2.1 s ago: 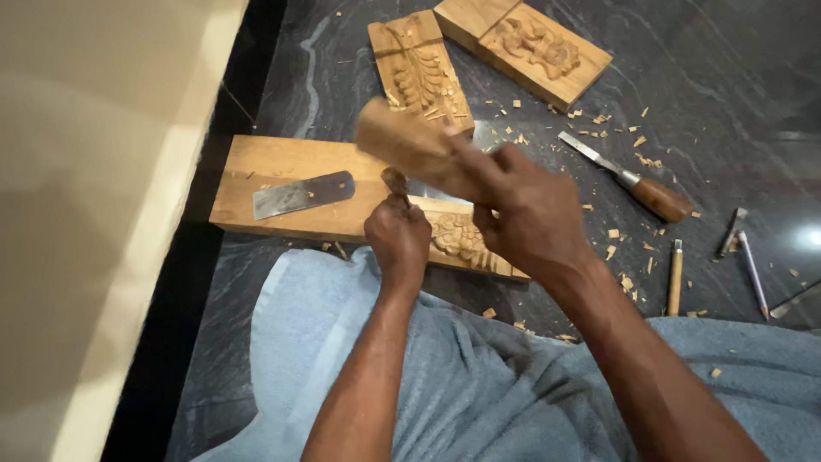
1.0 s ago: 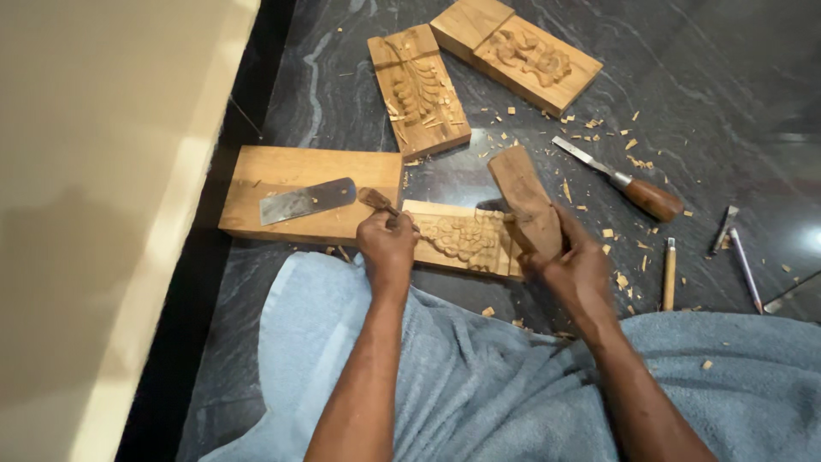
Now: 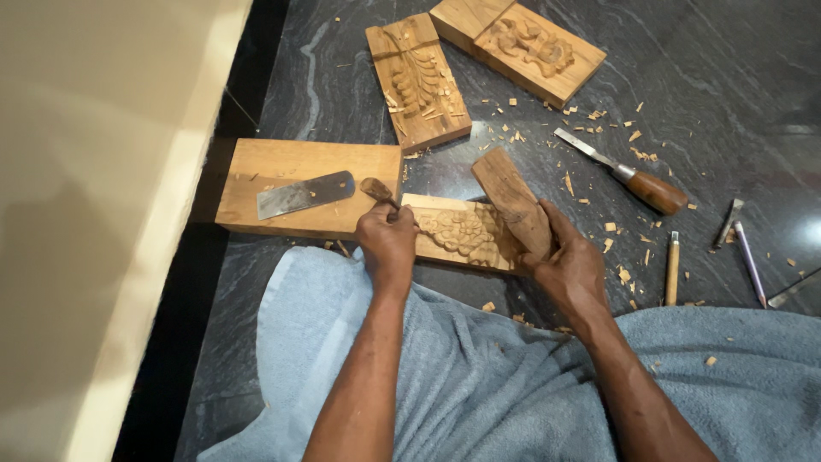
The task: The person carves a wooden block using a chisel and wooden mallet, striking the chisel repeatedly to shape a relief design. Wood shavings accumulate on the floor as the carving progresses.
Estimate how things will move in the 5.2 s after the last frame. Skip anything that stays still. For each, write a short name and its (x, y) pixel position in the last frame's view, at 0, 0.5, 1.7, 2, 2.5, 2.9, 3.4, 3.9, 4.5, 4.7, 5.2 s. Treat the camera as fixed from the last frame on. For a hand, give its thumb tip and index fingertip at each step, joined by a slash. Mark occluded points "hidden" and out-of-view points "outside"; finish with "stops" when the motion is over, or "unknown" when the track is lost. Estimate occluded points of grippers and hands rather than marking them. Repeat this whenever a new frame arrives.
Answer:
wooden block mallet: (521, 213) (417, 172) (529, 251) stops
small wooden-handled carving chisel: (390, 201) (396, 201) (311, 188) (314, 188) (320, 188) (321, 190) (319, 192) (326, 189) (318, 193) (317, 193) (316, 186)
pale wooden block with tapered floral relief: (464, 235) (464, 235) (472, 231) (473, 234) (502, 241) (473, 237) (508, 205) (503, 262) (461, 227) (461, 228) (474, 227)
left hand: (408, 207)/(412, 213) (413, 210)/(409, 209) (337, 181)/(338, 180) (339, 183)/(341, 180) (345, 184)/(347, 182) (342, 183)/(347, 184) (339, 184)/(340, 182) (344, 183)/(350, 185) (337, 187)/(341, 189) (338, 186)/(342, 185) (338, 183)/(340, 181)
right hand: (523, 261)/(543, 200) (463, 187)/(414, 145) (445, 271)/(437, 234) (481, 271)/(483, 203) (499, 268)/(520, 213) (481, 273)/(480, 209) (492, 240)/(531, 202) (515, 301)/(512, 238) (475, 268)/(458, 203) (472, 270)/(455, 198) (611, 277)/(641, 214)

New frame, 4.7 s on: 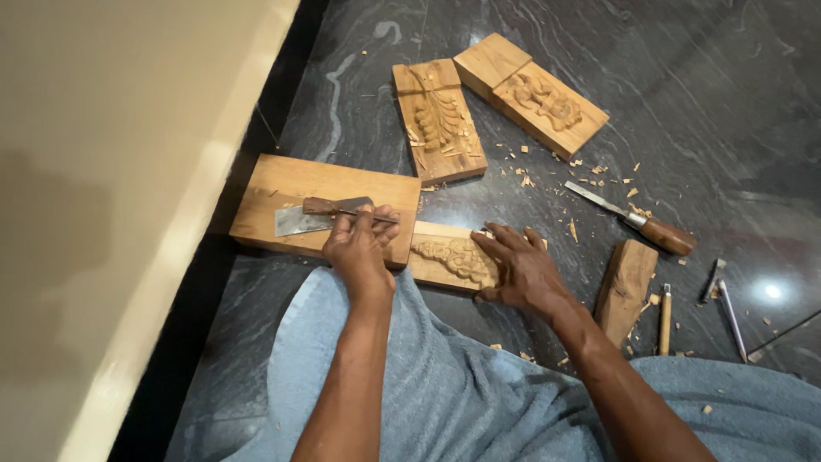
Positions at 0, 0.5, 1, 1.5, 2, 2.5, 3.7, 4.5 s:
wooden block mallet: (625, 298) (625, 298) (634, 306) (626, 317) (560, 269) (563, 277) (553, 296) (553, 297)
small wooden-handled carving chisel: (346, 212) (347, 205) (361, 206) (440, 180) (530, 251) (508, 244) (481, 239) (481, 240)
left hand: (367, 206)/(371, 206) (369, 204)/(372, 203) (376, 211)/(364, 179) (457, 181)/(446, 156) (559, 260)/(566, 239) (540, 246)/(537, 238) (509, 231)/(503, 221) (510, 228)/(503, 223)
right hand: (483, 301)/(472, 231) (614, 318)/(643, 262) (594, 322)/(639, 273) (598, 316)/(649, 277) (605, 313)/(653, 289) (629, 314)/(656, 295) (619, 317)/(649, 296) (619, 317)/(651, 295)

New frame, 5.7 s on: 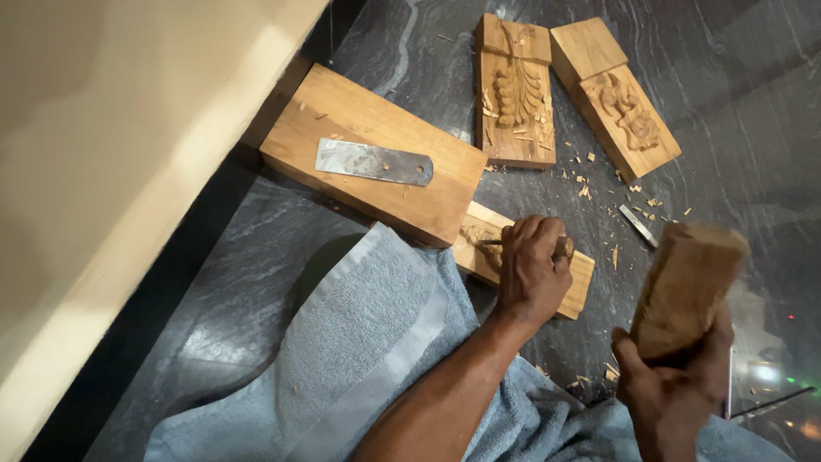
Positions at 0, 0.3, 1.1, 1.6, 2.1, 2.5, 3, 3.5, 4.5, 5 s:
wooden block mallet: (677, 311) (651, 295) (612, 272) (611, 282) (604, 284) (599, 289) (600, 294) (607, 298) (601, 300) (613, 296)
left hand: (565, 247)/(560, 241) (562, 243)/(559, 229) (552, 245)/(556, 234) (557, 251)/(557, 243) (558, 253)/(557, 250) (550, 266)/(555, 257) (555, 269)/(557, 258) (551, 262)/(557, 259) (553, 262)/(557, 256) (559, 270)/(565, 264)
right hand: (617, 338)/(701, 303) (598, 322)/(683, 274) (583, 298)/(651, 244) (578, 311)/(647, 254) (571, 315)/(645, 267) (567, 322)/(637, 274) (568, 321)/(620, 281) (568, 331)/(613, 290) (564, 331)/(603, 291) (578, 326)/(623, 286)

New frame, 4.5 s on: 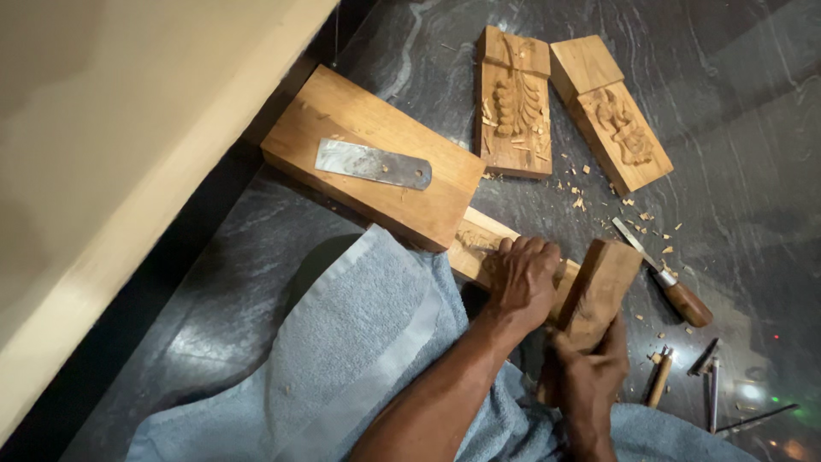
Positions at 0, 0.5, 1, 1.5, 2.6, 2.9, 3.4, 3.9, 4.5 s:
wooden block mallet: (593, 308) (605, 304) (608, 307) (606, 309) (585, 299) (591, 300) (592, 292) (610, 297) (617, 302)
small wooden-handled carving chisel: (523, 262) (529, 265) (519, 252) (519, 251) (522, 255) (521, 256) (520, 254) (543, 263) (520, 253)
left hand: (548, 269)/(553, 264) (554, 277)/(560, 271) (546, 263)/(551, 255) (549, 261)/(548, 258) (544, 263)/(551, 259) (543, 264)/(550, 258) (542, 261)/(549, 257) (561, 275)/(572, 271) (549, 264)/(553, 254)
right hand: (556, 337)/(595, 299) (570, 332)/(615, 295) (566, 332)/(614, 296) (564, 334)/(627, 294) (556, 330)/(600, 287) (560, 326)/(604, 286) (557, 326)/(601, 280) (566, 319)/(622, 281) (573, 327)/(632, 289)

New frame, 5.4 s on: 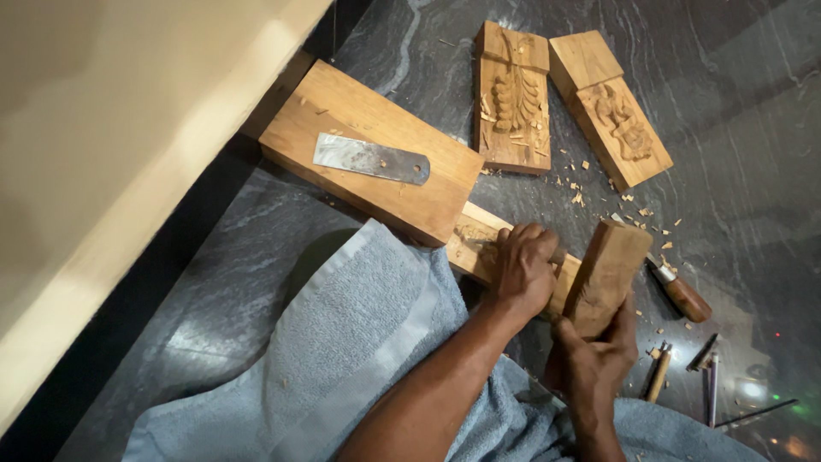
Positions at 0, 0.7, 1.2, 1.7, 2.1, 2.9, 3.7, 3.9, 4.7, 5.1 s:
wooden block mallet: (600, 293) (578, 293) (609, 297) (593, 293) (596, 290) (607, 281) (638, 302) (633, 299) (598, 294) (602, 292)
left hand: (544, 262)/(549, 254) (542, 258)/(551, 254) (535, 258)/(550, 248) (542, 259)/(552, 252) (539, 259)/(549, 251) (543, 256)/(552, 246) (562, 278)/(566, 266) (551, 276)/(557, 258) stops
right hand: (560, 323)/(612, 282) (554, 324)/(612, 289) (569, 322)/(628, 284) (559, 323)/(619, 279) (557, 321)/(616, 277) (559, 310)/(630, 259) (593, 324)/(657, 292) (588, 321)/(654, 287) (566, 323)/(638, 278) (561, 322)/(626, 280)

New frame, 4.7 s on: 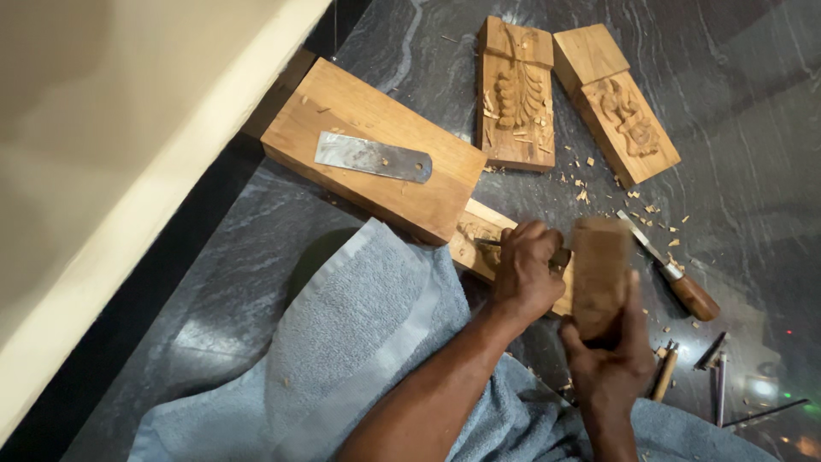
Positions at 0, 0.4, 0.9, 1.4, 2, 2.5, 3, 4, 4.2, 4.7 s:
wooden block mallet: (600, 293) (605, 291) (599, 293) (607, 290) (619, 294) (613, 296) (608, 288) (627, 293) (623, 291) (615, 292)

